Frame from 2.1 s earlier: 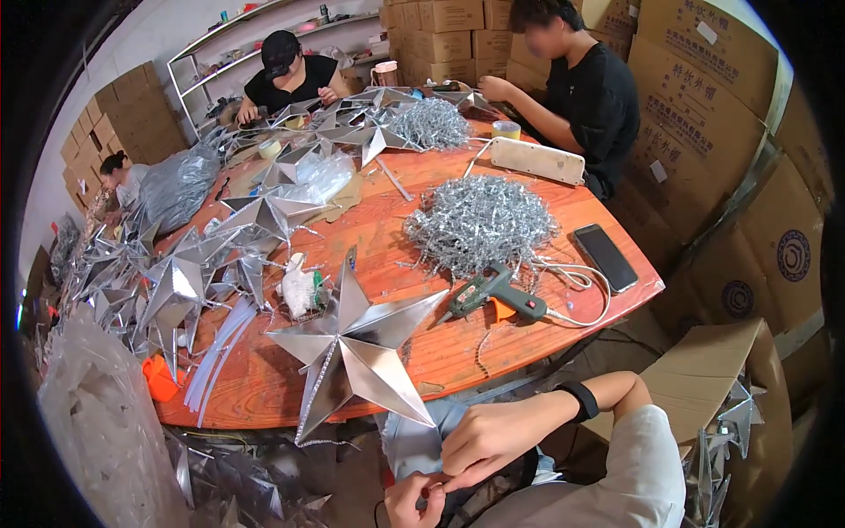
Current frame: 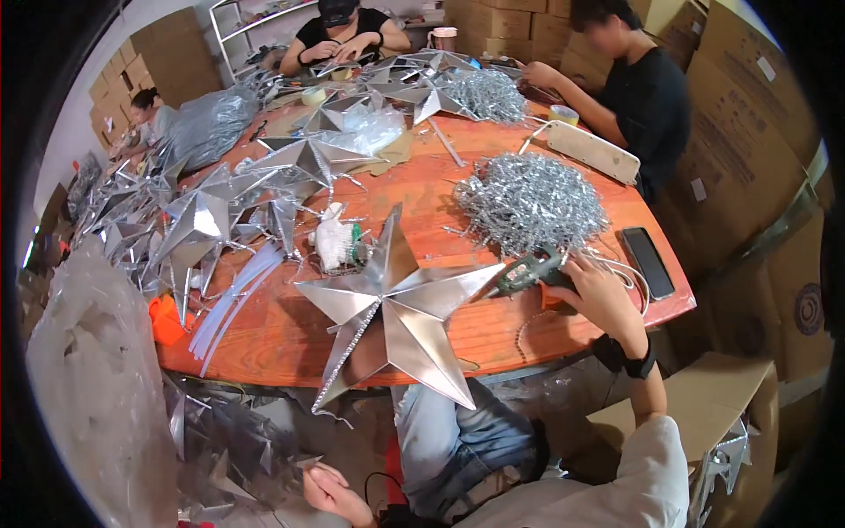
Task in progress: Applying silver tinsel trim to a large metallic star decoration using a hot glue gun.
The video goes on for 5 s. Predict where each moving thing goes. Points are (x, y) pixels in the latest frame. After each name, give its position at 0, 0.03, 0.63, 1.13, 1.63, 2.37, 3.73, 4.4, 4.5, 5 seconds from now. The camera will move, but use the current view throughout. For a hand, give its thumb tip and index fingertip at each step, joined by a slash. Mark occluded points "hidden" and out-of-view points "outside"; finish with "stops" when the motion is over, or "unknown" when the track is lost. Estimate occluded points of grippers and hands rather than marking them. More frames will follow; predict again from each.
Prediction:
dark green hot glue gun: (535, 272) (535, 269) (580, 253) (581, 199) (487, 258) (495, 285) (499, 291) (523, 310) (525, 313) (541, 329)
left hand: (310, 471)/(333, 475) (302, 470)/(325, 472) (246, 377)/(245, 373) (274, 319)/(271, 323) (259, 330)/(259, 332) stops
right hand: (550, 288)/(564, 269) (550, 289)/(565, 269) (598, 285)/(616, 236) (587, 238)/(590, 218) (512, 297)/(509, 257) (507, 317)/(506, 275) (512, 323)/(510, 282) (533, 343)/(531, 295) (536, 345)/(535, 297) (553, 361)/(550, 314)

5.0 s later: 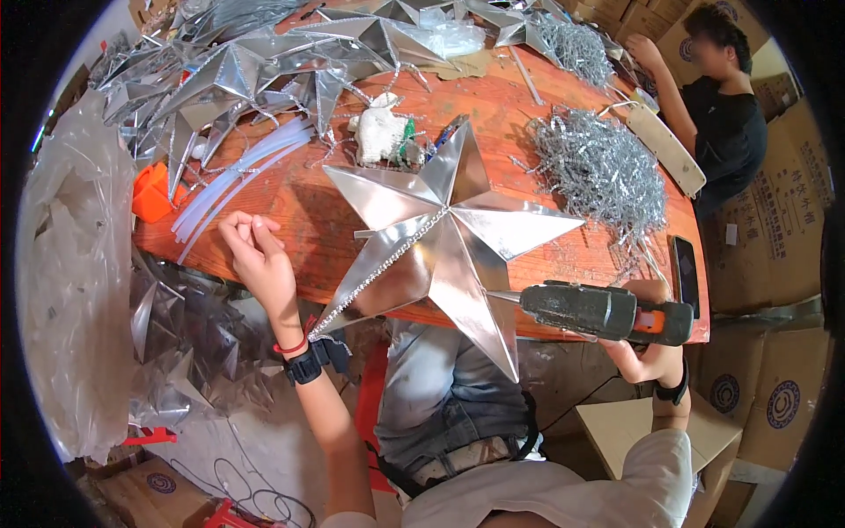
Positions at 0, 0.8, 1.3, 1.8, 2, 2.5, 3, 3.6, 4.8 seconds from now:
dark green hot glue gun: (599, 312) (611, 356) (616, 374) (621, 383) (620, 386) (616, 287) (588, 254) stops
right hand: (598, 350)/(613, 298) (609, 384)/(628, 333) (613, 401)/(633, 347) (616, 408)/(635, 358) (614, 411)/(632, 360) (627, 315)/(638, 280) (653, 211)/(653, 204) (606, 142)/(603, 130) (761, 75)/(751, 59)

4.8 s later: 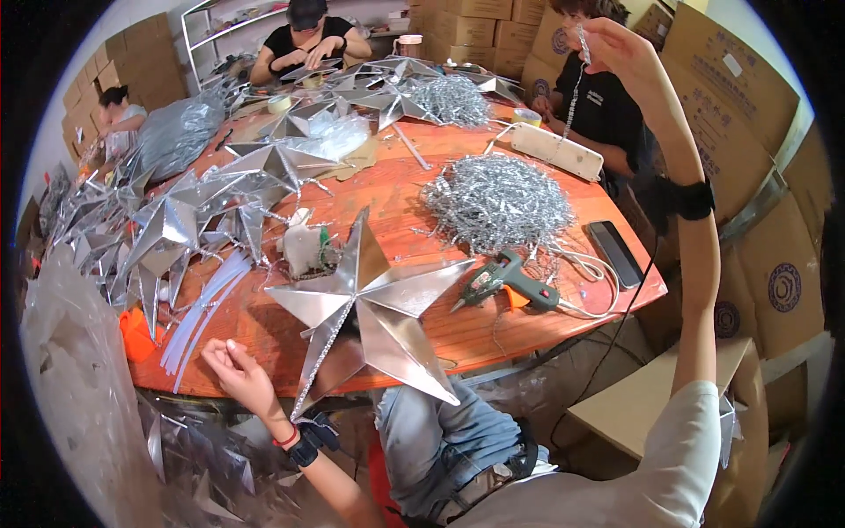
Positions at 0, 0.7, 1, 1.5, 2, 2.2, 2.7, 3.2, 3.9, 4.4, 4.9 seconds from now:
silver tinsel strand: (577, 82) (601, 432) (563, 489) (537, 473) (511, 457) (511, 449) (517, 460) (490, 474) (472, 461) (479, 479) (479, 483)
right hand: (591, 38)/(579, 29) (599, 438)/(584, 433) (568, 490)/(553, 485) (532, 473)/(519, 474) (540, 460)/(525, 461) (550, 444)/(532, 446) (550, 432)/(546, 434) (514, 460)/(496, 478) (501, 456)/(481, 466) (498, 474)/(485, 484) (496, 488)/(483, 491)

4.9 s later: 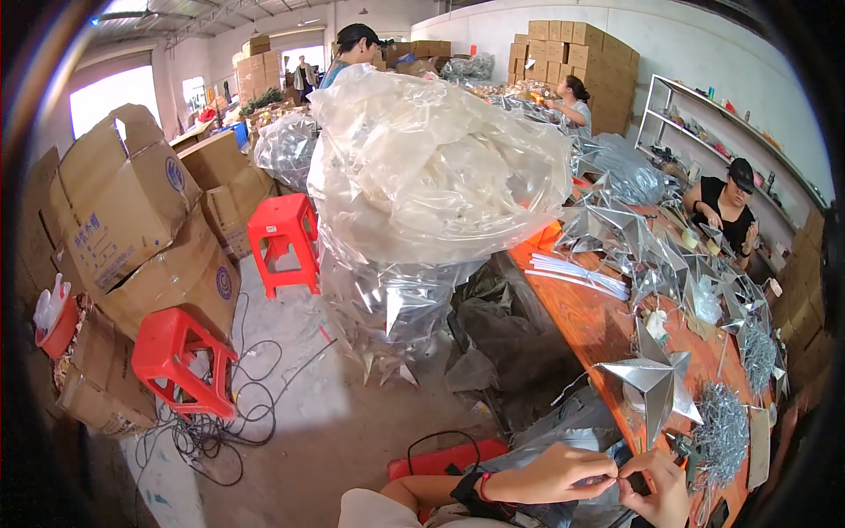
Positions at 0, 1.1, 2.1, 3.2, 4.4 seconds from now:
silver tinsel strand: (618, 479) (627, 479) hidden (645, 440) (647, 439)
left hand: (604, 485)/(607, 477) (602, 493)/(605, 482) (595, 496)/(596, 493) outside/(598, 523) (605, 525)/(608, 517)
right hand: (626, 486)/(633, 473) (639, 492)/(649, 474) (727, 426)/(733, 418) (675, 384)/(678, 375) (678, 383)/(679, 374)

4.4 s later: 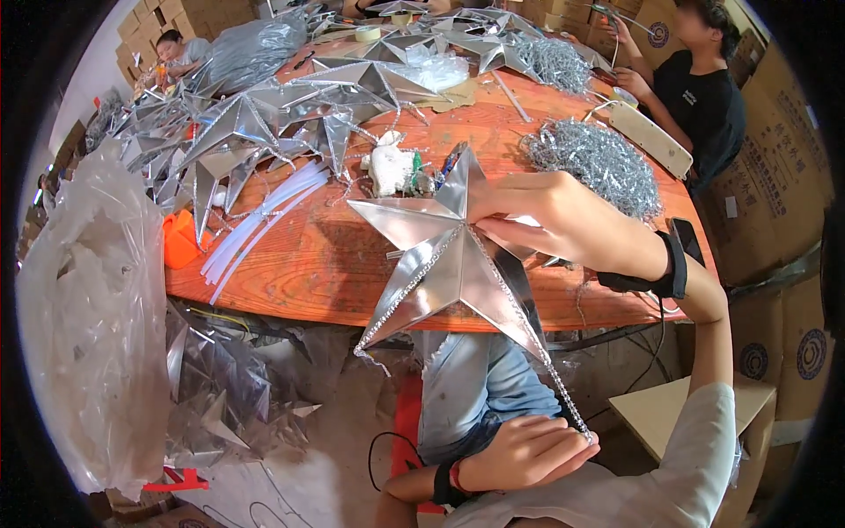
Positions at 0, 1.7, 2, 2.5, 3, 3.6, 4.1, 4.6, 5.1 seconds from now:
silver tinsel strand: (531, 333) (527, 332) (519, 323) (511, 303) (509, 291) stops
left hand: (589, 443)/(583, 440) (568, 441)/(568, 436) (563, 430)/(564, 426) (524, 403)/(519, 396) (469, 383)/(466, 374) (324, 393)/(323, 384) (310, 328)/(296, 295) (320, 334)/(304, 300) (328, 338)/(306, 300)
right hand: (497, 231)/(485, 217) (502, 245)/(506, 231) (497, 238)/(496, 223) (505, 257)/(498, 237) (592, 337)/(616, 315) (579, 300)/(579, 298) (576, 307)/(575, 297) (575, 316)/(571, 306) (571, 321)/(569, 305)

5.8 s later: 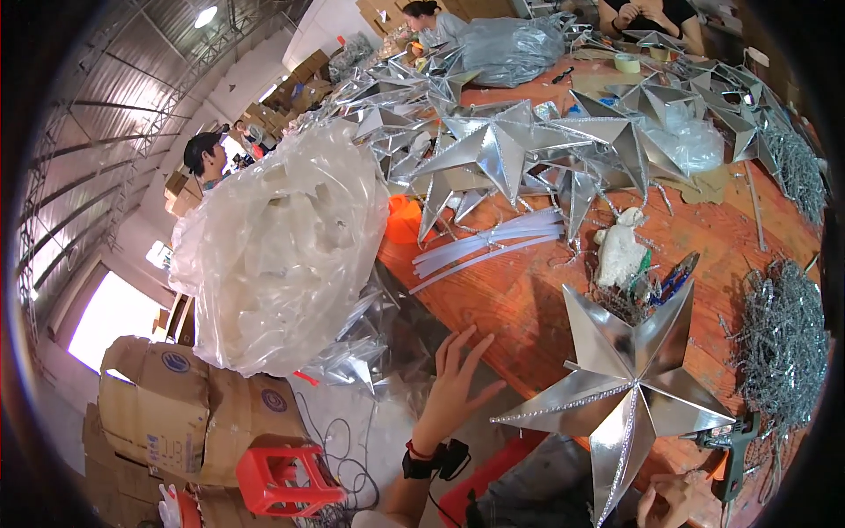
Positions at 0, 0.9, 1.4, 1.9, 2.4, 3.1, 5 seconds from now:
left hand: (501, 382)/(492, 338) (503, 383)/(494, 340) (504, 383)/(492, 339) (509, 378)/(493, 337) (520, 368)/(498, 331) (527, 359)/(502, 327) unknown
right hand: (645, 487)/(660, 480) (651, 496)/(662, 494) (650, 493)/(664, 488) (657, 482)/(668, 478) (676, 452)/(685, 450) (693, 426)/(703, 415) (668, 460)/(678, 461)

